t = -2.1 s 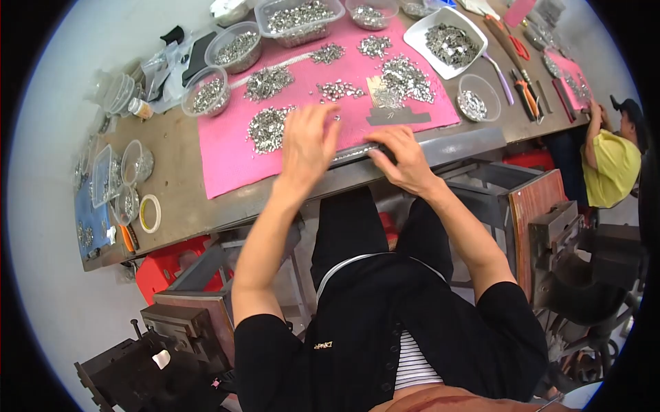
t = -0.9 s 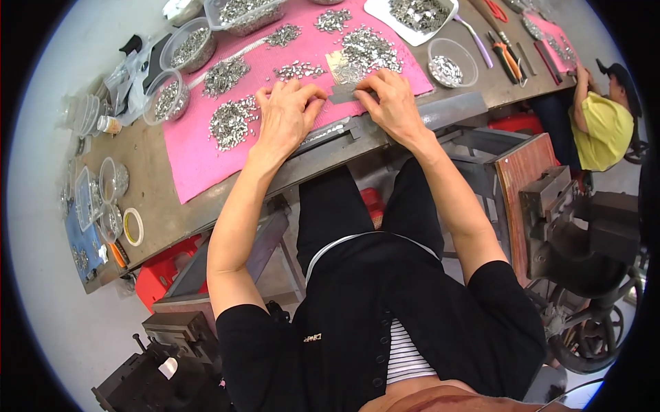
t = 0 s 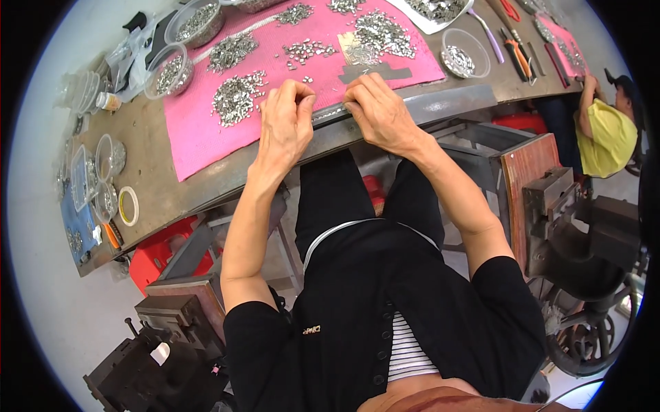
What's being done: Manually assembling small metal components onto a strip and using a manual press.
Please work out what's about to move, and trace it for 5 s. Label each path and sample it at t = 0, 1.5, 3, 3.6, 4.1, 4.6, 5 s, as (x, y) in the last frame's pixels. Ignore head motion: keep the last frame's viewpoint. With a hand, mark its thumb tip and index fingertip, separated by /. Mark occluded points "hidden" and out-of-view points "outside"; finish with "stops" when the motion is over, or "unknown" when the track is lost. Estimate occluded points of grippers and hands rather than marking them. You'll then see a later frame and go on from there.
left hand: (311, 99)/(309, 96) (349, 77)/(348, 71) (328, 110)/(327, 107) (330, 110)/(327, 107) (333, 114)/(329, 106) (334, 119)/(328, 104) (331, 118)/(324, 100)
right hand: (350, 104)/(351, 99) (373, 97)/(370, 90) (365, 70)/(367, 64) (369, 85)/(366, 84) (349, 102)/(350, 96) (344, 105)/(345, 101) (342, 105)/(343, 100)

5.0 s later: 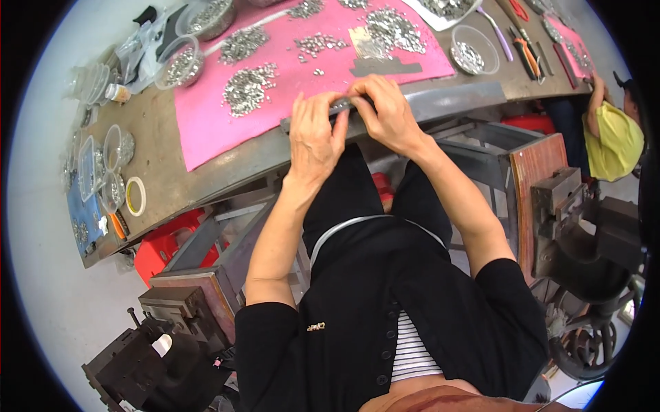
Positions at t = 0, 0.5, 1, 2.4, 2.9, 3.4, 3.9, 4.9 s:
dark metal assembly jig: (335, 108) (320, 117) stops
left hand: (343, 113)/(337, 94) (260, 64)/(254, 49) (248, 46)/(246, 40) (279, 103)/(278, 98) (279, 99)/(274, 95) (279, 107)/(276, 103) (305, 114)/(303, 109) (315, 119)/(315, 112)
right hand: (354, 100)/(356, 95) (358, 104)/(359, 97) (268, 42)/(268, 34) (330, 85)/(334, 79) (328, 108)/(329, 105) (324, 115)/(327, 108) (327, 112)/(326, 103) (331, 84)/(334, 79)

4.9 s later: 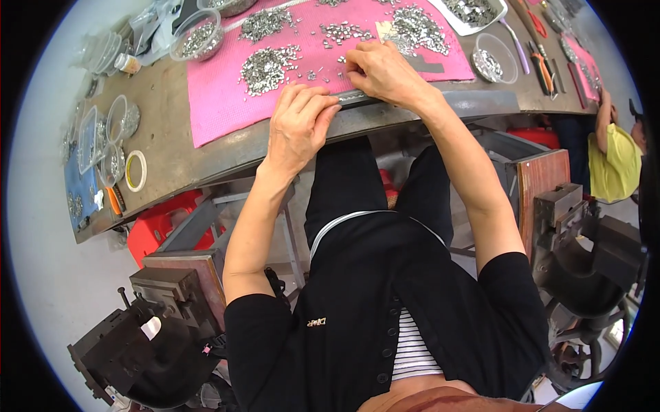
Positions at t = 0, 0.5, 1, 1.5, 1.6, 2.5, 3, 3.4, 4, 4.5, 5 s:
left hand: (331, 105)/(332, 97) (328, 79)/(326, 74) (326, 80)/(321, 75) (327, 80)/(325, 77) (336, 90)/(333, 86) (356, 96)/(352, 89) (349, 97)/(344, 89) (341, 109)/(332, 86) (299, 89)/(294, 79) (301, 77)/(298, 71) (302, 82)/(296, 79)
right hand: (350, 72)/(353, 66) (348, 98)/(348, 92) (349, 99)/(351, 95) (347, 73)/(346, 68) (344, 71)/(343, 65) (367, 68)/(368, 64) (359, 67)/(361, 62) (362, 94)/(363, 87) (359, 96)/(358, 91) (315, 65)/(316, 58) (327, 65)/(327, 59)

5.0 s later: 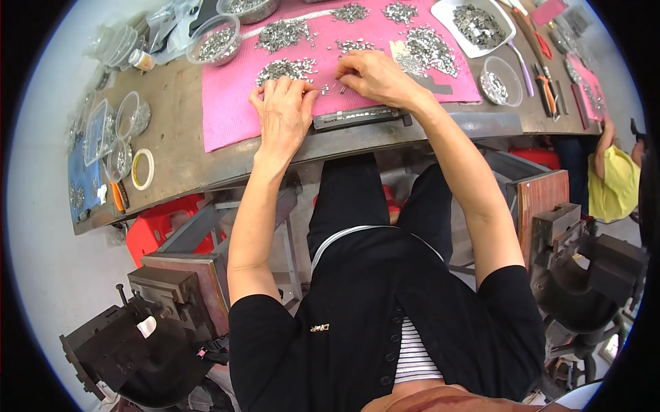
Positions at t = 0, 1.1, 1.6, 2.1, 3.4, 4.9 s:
dark metal assembly jig: (360, 117) (360, 117) (360, 117) (360, 117) (369, 117) (570, 242)
left hand: (316, 95)/(311, 92) (317, 97)/(313, 95) (341, 108)/(339, 104) (365, 113)/(363, 107) (334, 131)/(315, 101) (569, 222)/(575, 219)
right hand: (342, 81)/(342, 74) (337, 55)/(331, 52) (352, 85)/(357, 77) (377, 109)/(380, 103) (398, 123)/(395, 94) (544, 235)/(552, 248)

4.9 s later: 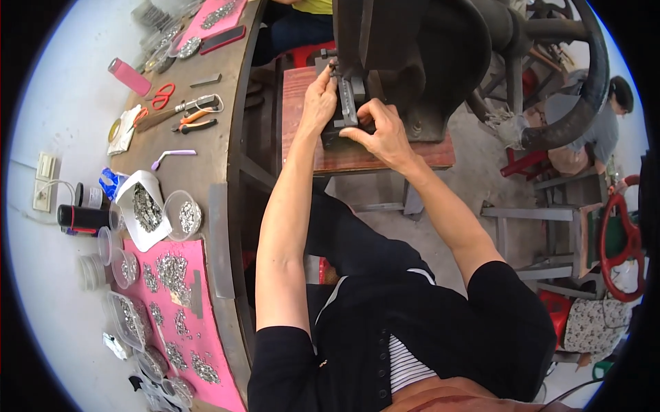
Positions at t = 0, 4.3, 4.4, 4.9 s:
dark metal assembly jig: (346, 101) (336, 122) (302, 141) (240, 285)
manual press handwheel: (540, 74) (541, 83) (538, 93) (538, 93)
left hand: (336, 77)/(335, 62) (330, 130)/(323, 113) (298, 152)/(286, 138) (249, 295)/(230, 299)
right hand: (343, 135)/(361, 119) (532, 21)/(522, 3) (410, 109)/(398, 93) (252, 247)/(234, 252)

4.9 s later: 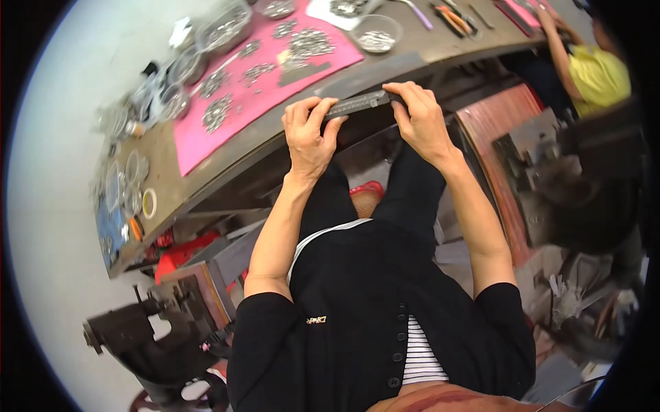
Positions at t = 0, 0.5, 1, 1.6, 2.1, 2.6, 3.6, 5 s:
dark metal assembly jig: (356, 104) (280, 110) (281, 103) (273, 112) (270, 114) stops
left hand: (343, 118)/(334, 100) (275, 126)/(266, 113) (276, 120)/(271, 104) (235, 160)/(245, 154) (305, 197)/(306, 191) (297, 202)/(297, 201) (304, 180)/(302, 174) unknown
right hand: (397, 104)/(387, 88) (312, 103)/(301, 91) (303, 109)/(300, 83) (303, 106)/(300, 87) (301, 96)/(295, 86) (290, 94)/(287, 91) (344, 108)/(339, 104) (359, 197)/(356, 194)

